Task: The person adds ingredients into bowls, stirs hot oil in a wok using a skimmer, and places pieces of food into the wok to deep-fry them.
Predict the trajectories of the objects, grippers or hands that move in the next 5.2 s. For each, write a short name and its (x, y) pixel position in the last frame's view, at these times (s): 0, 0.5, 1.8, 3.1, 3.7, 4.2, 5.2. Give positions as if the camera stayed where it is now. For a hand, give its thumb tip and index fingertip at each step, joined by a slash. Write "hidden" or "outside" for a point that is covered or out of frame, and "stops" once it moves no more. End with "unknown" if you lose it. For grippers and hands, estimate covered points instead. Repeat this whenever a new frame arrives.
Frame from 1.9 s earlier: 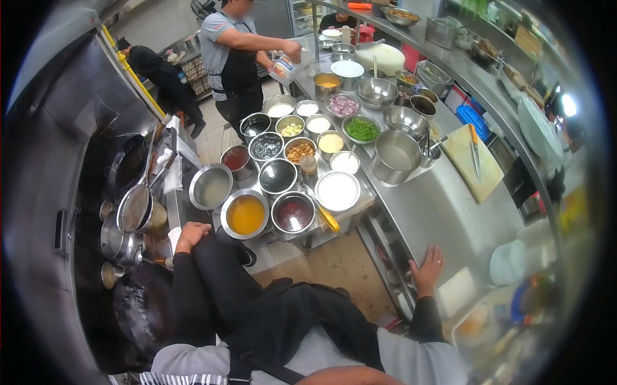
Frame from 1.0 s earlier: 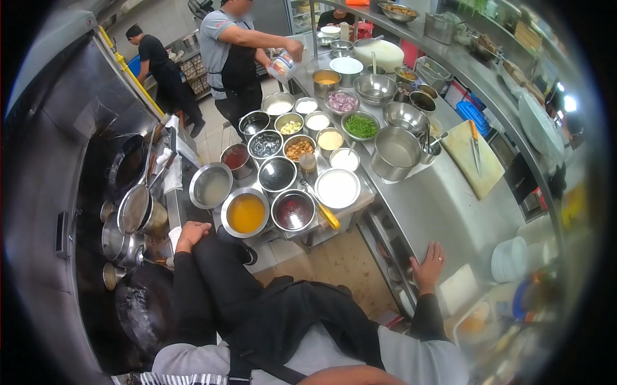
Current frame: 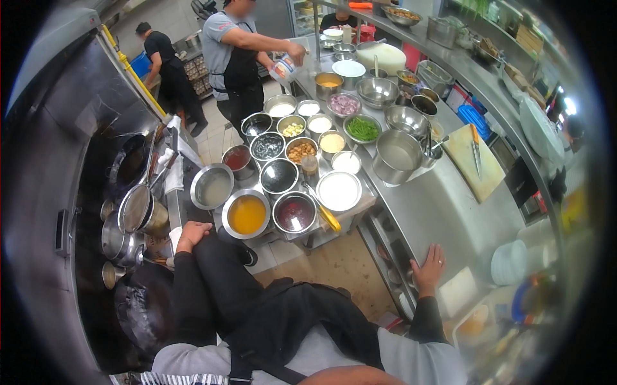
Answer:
left hand: (210, 225)/(208, 228) (210, 226)/(207, 230) (210, 225)/(207, 230) (210, 225)/(206, 230) (210, 226)/(207, 231) (213, 236)/(211, 238) (204, 236)/(196, 238)

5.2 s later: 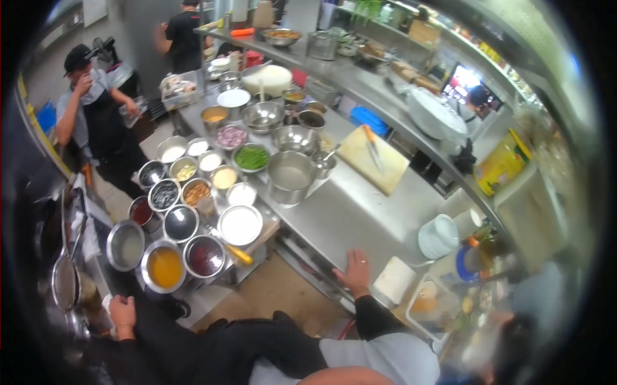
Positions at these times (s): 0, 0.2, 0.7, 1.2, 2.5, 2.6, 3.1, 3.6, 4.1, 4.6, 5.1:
left hand: (131, 300)/(125, 303) (130, 297)/(128, 298) (134, 295)/(132, 292) (131, 290)/(124, 290) (133, 291)/(129, 293) stops

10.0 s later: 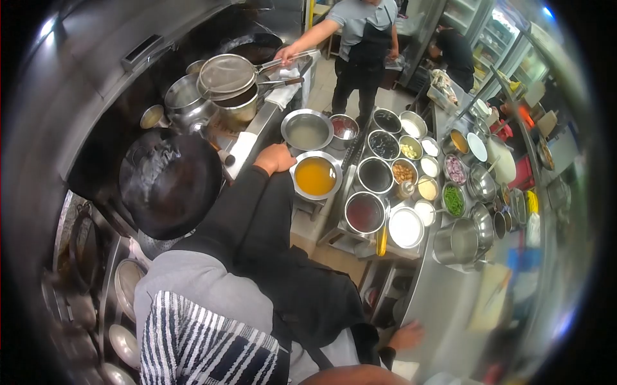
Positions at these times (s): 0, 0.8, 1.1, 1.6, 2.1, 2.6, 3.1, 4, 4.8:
left hand: (294, 160)/(282, 158) (296, 163)/(284, 160) (292, 163)/(285, 159) (287, 167)/(280, 164) (280, 176)/(274, 171) (269, 196)/(263, 188) (278, 270)/(274, 264) (296, 257)/(295, 256) (293, 258)/(291, 253)

